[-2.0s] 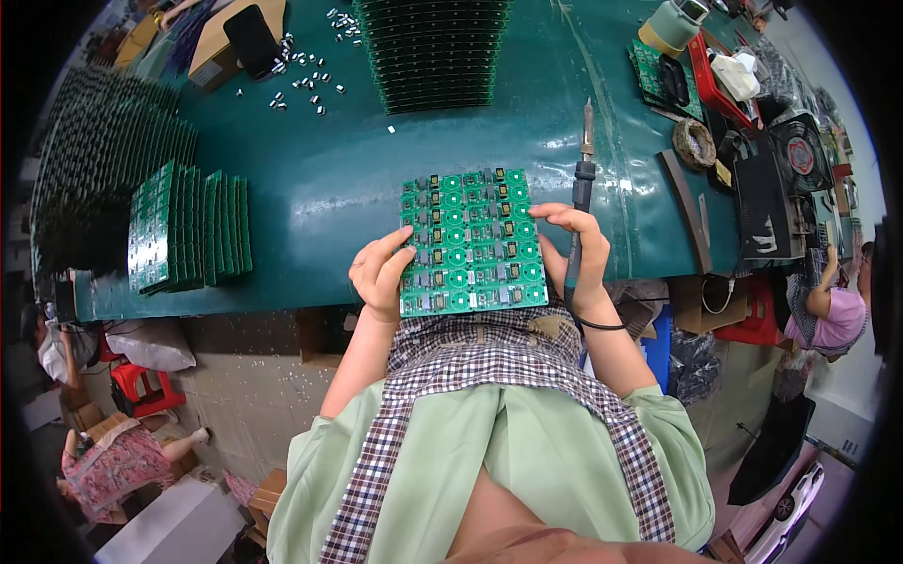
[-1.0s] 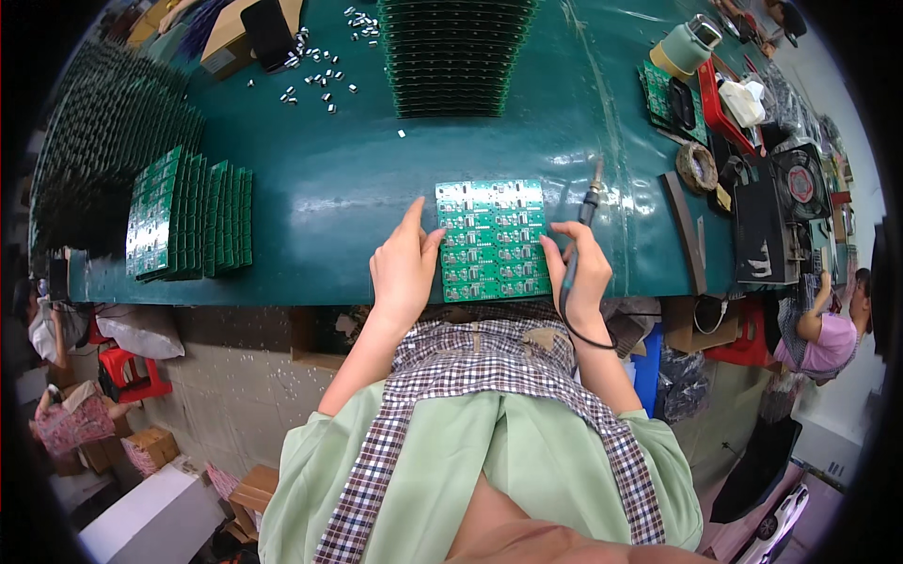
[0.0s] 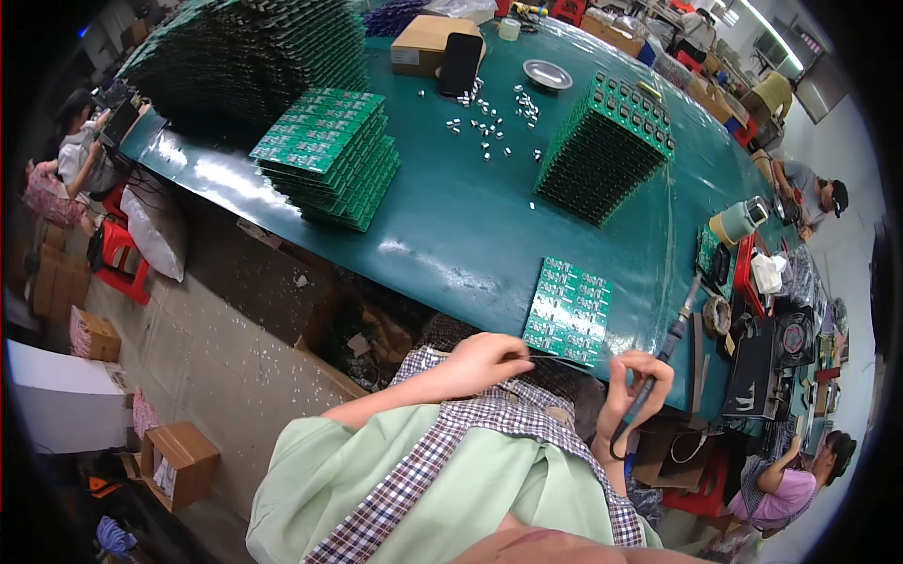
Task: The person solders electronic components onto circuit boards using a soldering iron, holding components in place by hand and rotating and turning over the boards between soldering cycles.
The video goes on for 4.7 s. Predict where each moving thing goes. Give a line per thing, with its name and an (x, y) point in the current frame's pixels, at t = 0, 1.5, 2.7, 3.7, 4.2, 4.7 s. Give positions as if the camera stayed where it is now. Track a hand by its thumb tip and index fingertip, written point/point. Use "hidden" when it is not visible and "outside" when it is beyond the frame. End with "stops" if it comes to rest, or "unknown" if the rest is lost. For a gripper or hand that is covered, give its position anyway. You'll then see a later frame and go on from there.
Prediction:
soldering iron: (669, 345) (743, 415) (646, 331) (707, 352) (642, 344) (630, 345)
thin solder wire: (562, 361) (632, 392) (568, 331) (536, 314) (520, 306) (523, 304)
left hand: (528, 365)/(522, 361) (142, 354)/(156, 344) (517, 323)/(518, 328) (431, 185)/(430, 180) (584, 298)/(587, 292) (579, 299)/(583, 295)
right hand: (613, 358)/(640, 364) (717, 392)/(734, 406) (605, 336)/(622, 340) (695, 345)/(711, 335) (644, 342)/(646, 335) (630, 342)/(631, 336)

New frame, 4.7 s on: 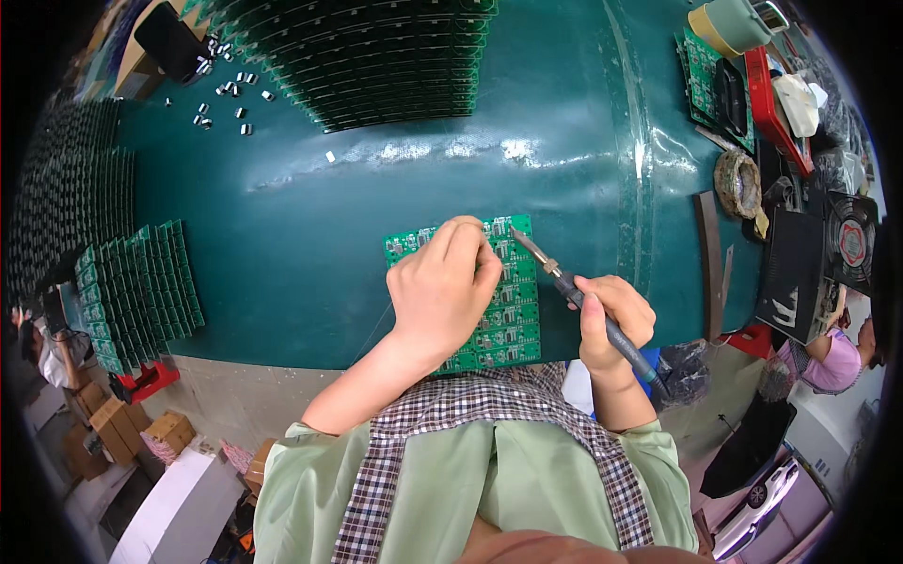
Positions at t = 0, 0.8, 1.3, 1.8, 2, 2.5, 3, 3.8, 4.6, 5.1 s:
soldering iron: (581, 299) (573, 305) (578, 306) (587, 322) (581, 321) (572, 326) (579, 343) (578, 352) (569, 361) (577, 374)
thin solder wire: (378, 321) (384, 322) (381, 325) (483, 276) (381, 345) (389, 339) (485, 282) (506, 289) (393, 363) (493, 315)
left hand: (477, 248)/(473, 250) (485, 249)/(481, 249) (485, 252)/(483, 242) (483, 279)/(485, 267) (482, 269)/(484, 259) (488, 270)/(491, 259) (485, 288)/(484, 280) (492, 295)/(494, 284) (494, 306)/(495, 299) (488, 320)/(491, 313)
right hand: (581, 293)/(581, 283) (567, 301)/(572, 286) (581, 301)/(581, 290) (593, 318)/(591, 306) (584, 315)/(584, 305) (575, 320)/(574, 311) (586, 339)/(584, 328) (583, 352)/(581, 338) (573, 360)/(575, 350) (581, 374)/(583, 363)

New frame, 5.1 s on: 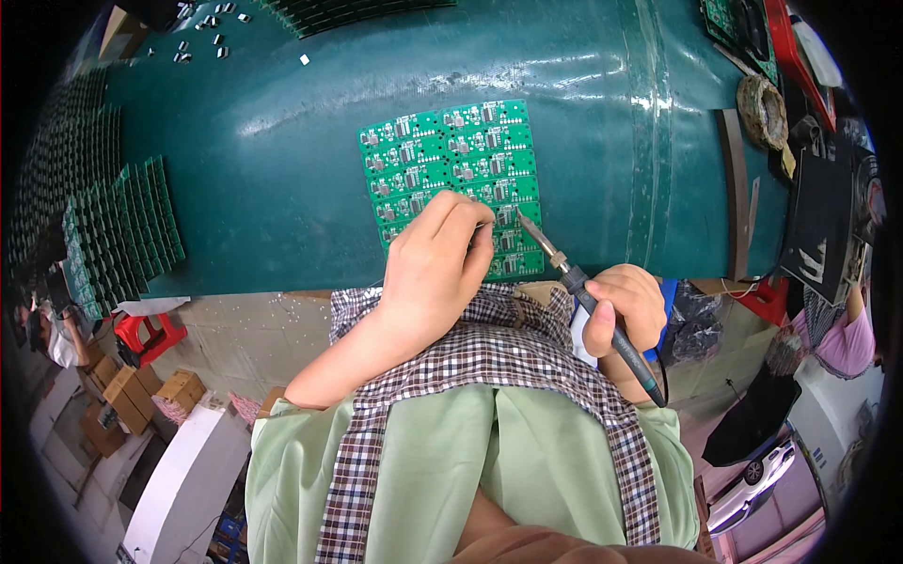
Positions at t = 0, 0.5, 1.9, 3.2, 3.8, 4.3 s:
soldering iron: (587, 296) (585, 286) (582, 318) (578, 333) (597, 333) (589, 351)
thin solder wire: (488, 223) (486, 237) (501, 241) (498, 261) (443, 260) (334, 219)
left hand: (483, 229)/(485, 219) (483, 239)/(485, 228) (489, 247)/(491, 236) (488, 269)/(493, 259) (434, 267)/(435, 260) (318, 233)/(316, 231)
right hand: (592, 297)/(595, 284) (584, 285)/(589, 273) (586, 315)/(588, 302) (581, 332)/(582, 321) (602, 345)/(608, 328) (599, 358)/(598, 342)

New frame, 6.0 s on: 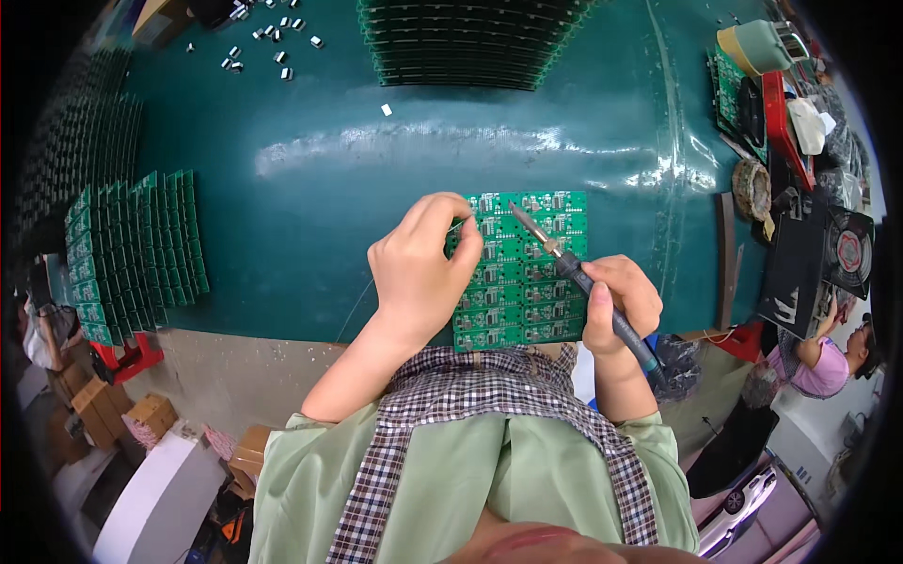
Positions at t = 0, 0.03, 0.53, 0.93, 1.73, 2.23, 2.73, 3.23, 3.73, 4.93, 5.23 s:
soldering iron: (583, 281) (581, 279) (564, 282) (561, 286) (560, 287) (560, 305) (553, 314) (558, 325) (553, 333) (561, 348) (554, 347)
thin solder wire: (358, 303) (357, 302) (359, 303) (363, 300) (466, 225) (473, 241) (368, 318) (474, 259) (487, 262) (477, 276) (478, 278)
left hand: (463, 223)/(460, 217) (461, 223)/(460, 217) (461, 224)/(460, 218) (471, 224)/(466, 219) (465, 230)/(466, 219) (465, 248)/(468, 235) (472, 255)/(475, 243) (467, 263)/(470, 253) (477, 266)/(481, 257) (466, 284)/(469, 276) (467, 285)/(471, 277)
right hand: (586, 278)/(589, 265) (583, 279)/(587, 265) (565, 279)/(567, 265) (561, 285)/(564, 269) (562, 288)/(566, 269) (562, 304)/(565, 288) (556, 317)/(557, 299) (563, 327)/(561, 310) (555, 336)/(554, 319) (569, 350)/(565, 333) (559, 348)/(556, 333)

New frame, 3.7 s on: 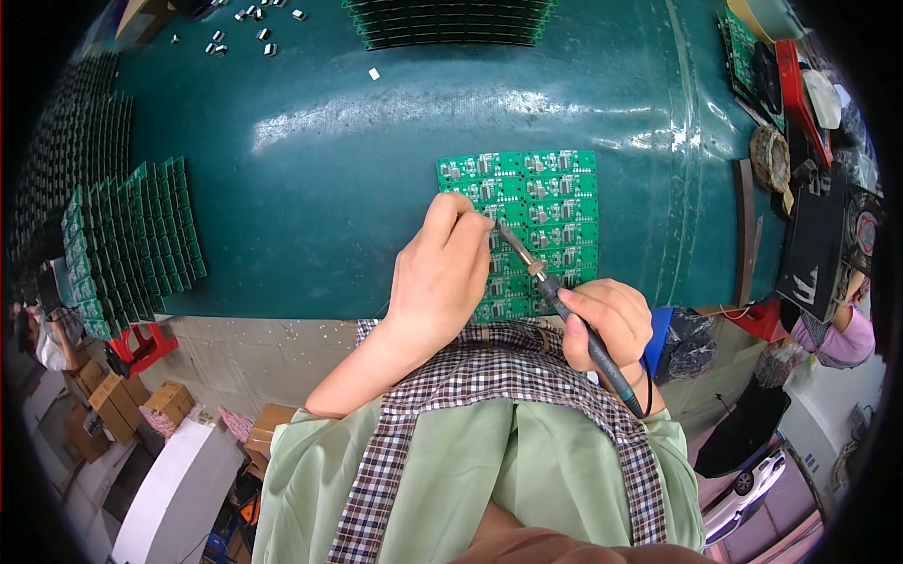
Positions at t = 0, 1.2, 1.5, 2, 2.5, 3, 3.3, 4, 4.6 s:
soldering iron: (564, 306) (573, 321) (566, 320) (562, 325) (566, 335) (563, 336) (573, 345) (567, 346) (572, 354)
thin solder wire: (492, 230) (481, 245) (483, 247) (494, 251) (482, 266) (487, 265) (490, 274) (501, 277) (497, 281)
left hand: (482, 235)/(485, 224) (470, 254)/(473, 245) (472, 255)/(475, 247) (479, 256)/(478, 250) (477, 270)/(480, 263) (483, 268)/(487, 259) (479, 280)/(482, 270) (492, 279)/(494, 274) (486, 292)/(489, 283)
right hand: (566, 308)/(565, 291) (581, 323)/(577, 305) (571, 322)/(568, 305) (567, 329)/(563, 313) (571, 338)/(567, 321) (568, 338)/(565, 323) (579, 349)/(576, 332) (572, 349)/(570, 335) (577, 356)/(576, 342)

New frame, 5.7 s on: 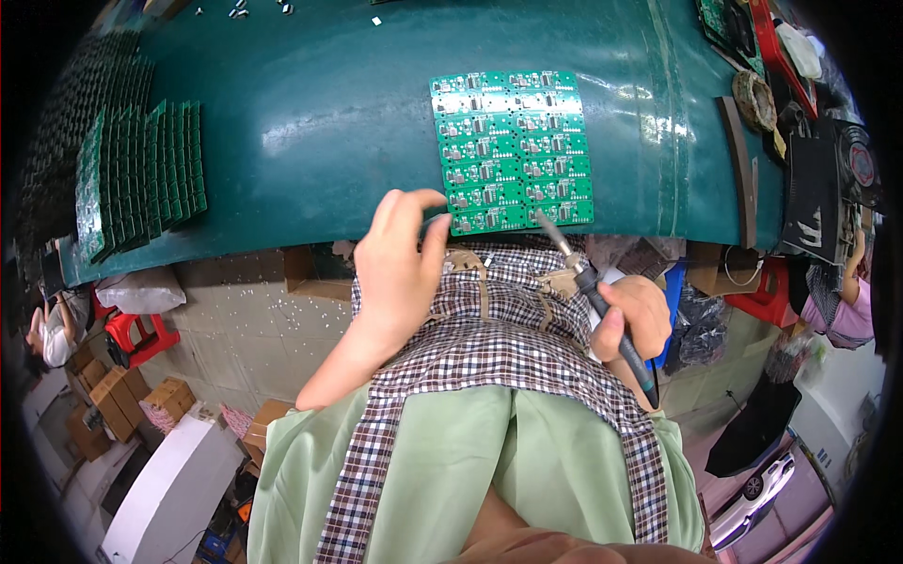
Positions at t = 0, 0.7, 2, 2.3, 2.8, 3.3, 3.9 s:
green circuit board panel: (512, 151) (472, 159) (82, 211) stops
soldering iron: (597, 298) (717, 146) hidden hidden hidden (651, 208) (624, 159)
green circuit board panel: hidden hidden hidden hidden hidden (528, 208) (509, 182)
left hand: (441, 218)/(437, 201) (392, 201)/(393, 180) (82, 267)/(85, 245) (110, 337)/(105, 315) (228, 251)/(256, 182) (413, 210)/(438, 173) (412, 174)/(418, 165)
right hand: (603, 306)/(602, 288) (713, 141)/(728, 121) unknown

